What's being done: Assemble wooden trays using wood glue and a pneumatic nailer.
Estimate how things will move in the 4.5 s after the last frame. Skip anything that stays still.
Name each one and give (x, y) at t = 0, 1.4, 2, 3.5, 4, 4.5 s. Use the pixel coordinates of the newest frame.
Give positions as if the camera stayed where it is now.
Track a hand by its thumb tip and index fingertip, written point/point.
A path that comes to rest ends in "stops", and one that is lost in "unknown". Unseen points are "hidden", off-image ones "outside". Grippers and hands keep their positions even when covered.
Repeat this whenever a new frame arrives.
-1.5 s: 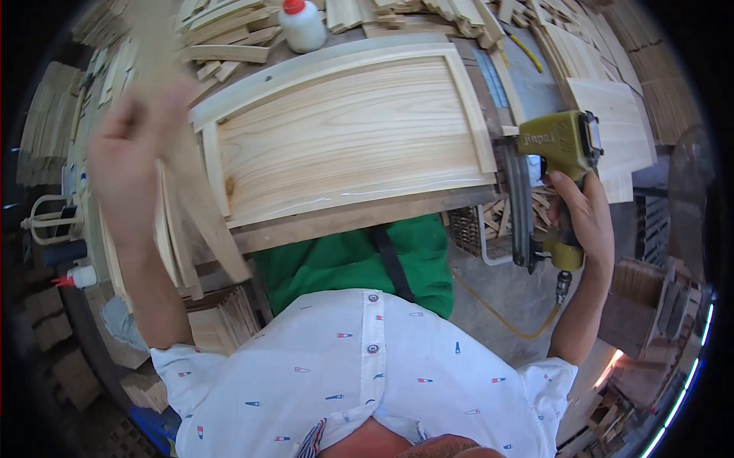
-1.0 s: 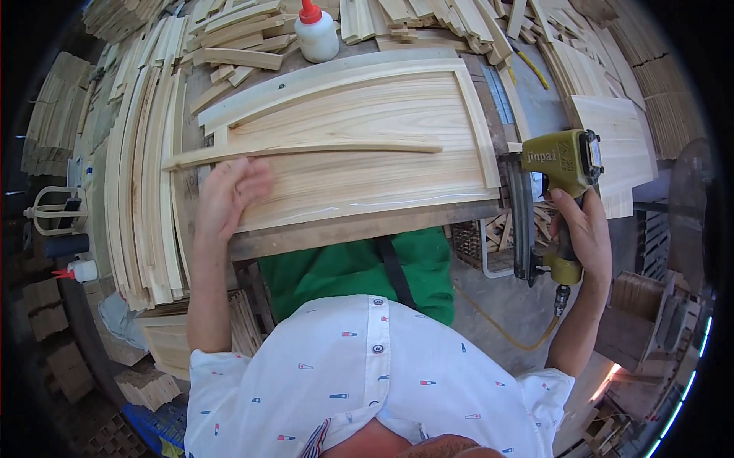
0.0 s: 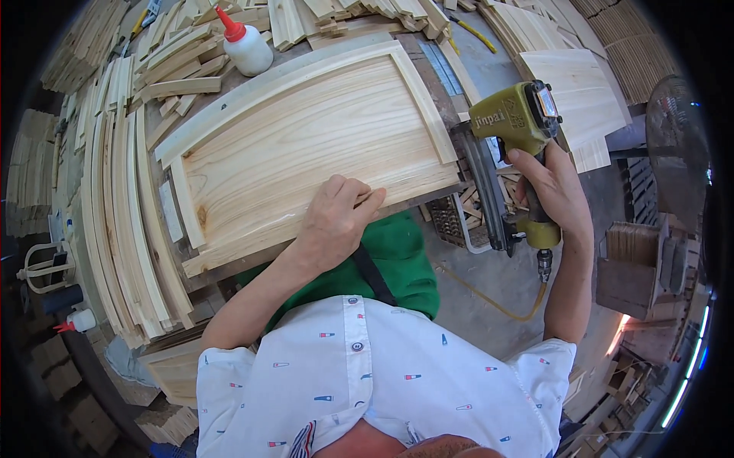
olive-green pneumatic nailer: (523, 140) (524, 175) (522, 110) (433, 71) (163, 129) (167, 146)
long wooden strip: (327, 223) (332, 218) (326, 217) (304, 213) (323, 210) (323, 208)
left hand: (373, 214)/(380, 193) (380, 203)/(390, 182) (320, 229)/(308, 181) (226, 262)/(204, 221) (232, 259)/(204, 220) (234, 256)/(191, 214)
right hand: (515, 151)/(518, 155) (518, 195)/(523, 194) (520, 113)/(519, 129) (432, 80)/(446, 91) (164, 147)/(185, 135) (170, 165)/(189, 152)

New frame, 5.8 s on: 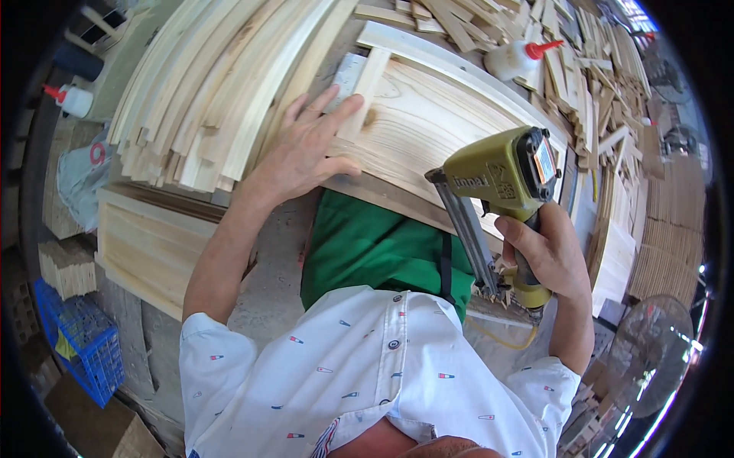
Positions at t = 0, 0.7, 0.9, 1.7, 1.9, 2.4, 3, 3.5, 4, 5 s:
olive-green pneumatic nailer: (513, 198) (554, 262) (559, 269) (603, 236) (581, 210) (581, 223) stops
long wooden strip: (419, 183) (419, 183) (419, 183) (419, 183) (419, 183) (419, 183) (432, 196) (204, 193) (175, 319) hidden
wooden tray with raised rim: (442, 132) (442, 132) (442, 132) (442, 132) (442, 132) (456, 152) (472, 152) (286, 97) (175, 267) (173, 250)
left hand: (359, 174)/(362, 101) (339, 167)/(333, 106) (333, 165)/(333, 109) (325, 167)/(328, 118) (318, 169)/(324, 120) (330, 168)/(332, 133) (459, 209)/(462, 195) (201, 253)/(176, 195) (154, 304)/(158, 302) (314, 238)/(321, 218)
right hand: (500, 222)/(504, 217) (543, 278)/(543, 277) (547, 282)/(547, 282) (591, 248)/(597, 245) (576, 229)/(587, 219) (532, 217)/(543, 216) (564, 223)/(580, 208) (552, 151)/(568, 114) (260, 248)/(253, 233) (432, 242)/(420, 213)

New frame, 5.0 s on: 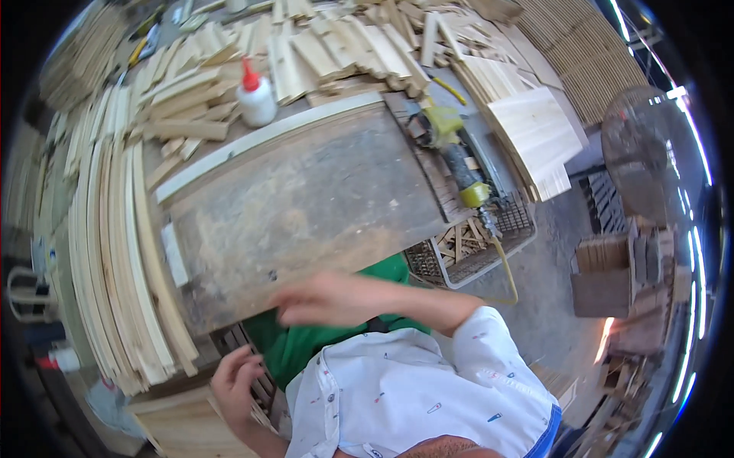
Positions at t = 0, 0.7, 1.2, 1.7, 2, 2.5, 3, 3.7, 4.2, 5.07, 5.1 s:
flat wooden panel: (534, 132) (532, 127) (500, 145) (294, 218) (296, 218) (299, 210) stops
white glue bottle with red nozzle: (256, 100) (256, 100) (256, 100) (256, 100) (256, 100) (256, 100) (256, 100) (250, 98) (285, 177) (260, 120) (249, 122)
left hand: (246, 363)/(242, 346) (484, 126)/(468, 107) (422, 125)/(406, 106) (144, 252)/(137, 243) (165, 257)/(155, 243) (217, 315)/(197, 287) (221, 312)/(203, 292) (267, 110)/(241, 87) (284, 180)/(259, 164) (230, 304)/(211, 284) (229, 304)/(211, 284)
right hand: (289, 323)/(274, 303) (518, 185)/(522, 180) (521, 209)/(512, 196) (380, 246)/(367, 238) (384, 244)/(375, 244) (395, 234)/(380, 248) (382, 247)/(371, 257) (369, 259)/(359, 252) (306, 196)/(317, 138) (268, 118)/(268, 94) (253, 121)/(254, 96)

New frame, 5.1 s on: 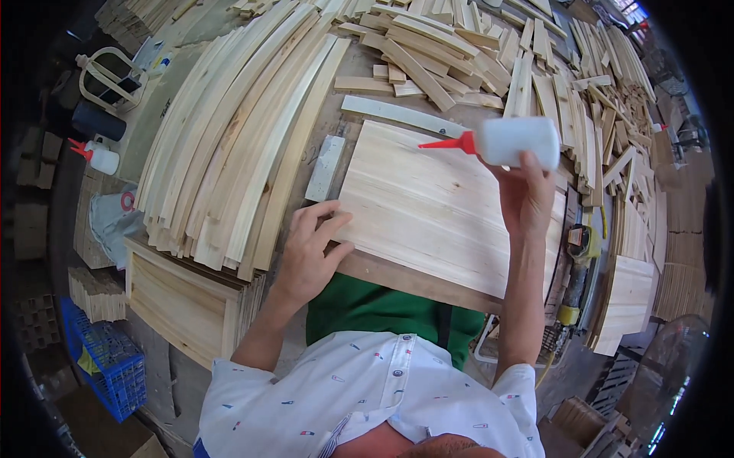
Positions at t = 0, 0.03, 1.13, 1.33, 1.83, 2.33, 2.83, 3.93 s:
white glue bottle with red nozzle: (513, 142) (505, 135) (434, 94) (430, 93) (483, 116) (567, 172) (606, 207) (591, 309)
right hand: (529, 154)/(527, 126) (517, 144)/(517, 117) (429, 94)/(452, 74) (425, 94)/(446, 73) (483, 114)/(497, 98) (570, 171)/(583, 161) (607, 203)/(620, 201) (596, 309)/(608, 305)

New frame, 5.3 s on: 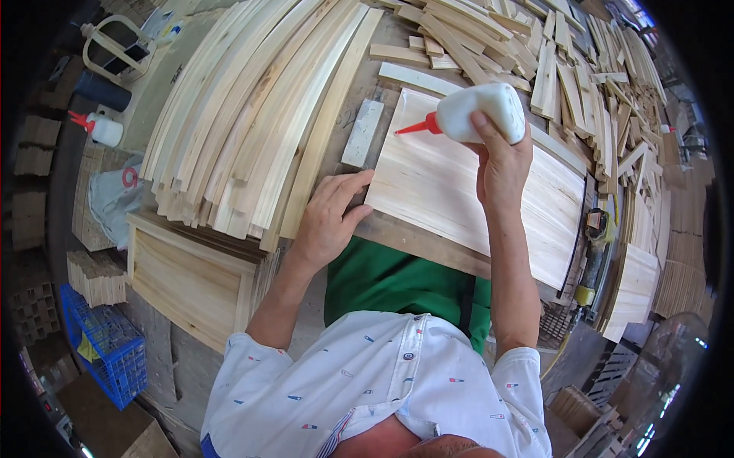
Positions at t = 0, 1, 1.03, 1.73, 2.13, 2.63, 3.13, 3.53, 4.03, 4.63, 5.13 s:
white glue bottle with red nozzle: (476, 114) (454, 194) (458, 195) (572, 281) (595, 314) (618, 296) (603, 287) (584, 329) (584, 336) (604, 310) (548, 104)
left hand: (365, 208)/(369, 173) (359, 204)/(368, 167) (359, 204)/(368, 167) (342, 199)/(353, 168) (333, 198)/(339, 166) (269, 164)/(265, 131) (292, 178)/(291, 149) (335, 181)/(338, 156) (349, 190)/(354, 165) (327, 175)/(330, 146) (273, 133)/(266, 104)
right hand: (476, 112)/(493, 97) (449, 202)/(484, 162) (451, 204)/(486, 164) (569, 288)/(587, 273) (594, 320)/(607, 313) (620, 309)/(622, 291) (605, 300)/(606, 281) (583, 337)/(589, 329) (566, 339)/(592, 339) (605, 325)/(604, 302) (543, 113)/(554, 97)

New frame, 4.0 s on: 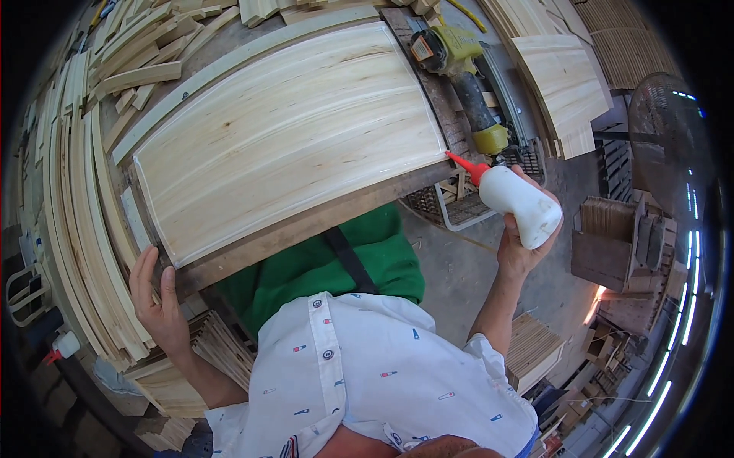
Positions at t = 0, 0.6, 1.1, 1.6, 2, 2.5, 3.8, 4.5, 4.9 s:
olive-green pneumatic nailer: (464, 74) (464, 74) (464, 74) (464, 74) (464, 74) (464, 74) (462, 69) (471, 9) (442, 2)
white glue bottle with red nozzle: (516, 202) (527, 145) (223, 17) (206, 19) stops
long wooden strip: hidden hidden hidden (67, 256) (64, 244) (185, 170) (243, 67) (240, 76) (238, 77)
left hand: (163, 268)/(152, 249) (148, 271)/(132, 252) (112, 272)/(93, 262) (87, 267)/(73, 261) (77, 242)/(66, 239) (157, 228)/(142, 204) (262, 72)/(264, 55) (276, 67)/(279, 52) (277, 68)/(279, 52)
right hand: (500, 213)/(542, 186) (549, 157)/(530, 126) (249, 20)/outside (173, 58)/(173, 50) (230, 126)/(216, 112) (346, 23)/(329, 26) (448, 90)/(477, 58) (461, 16)/(470, 28) (435, 10)/(446, 24)

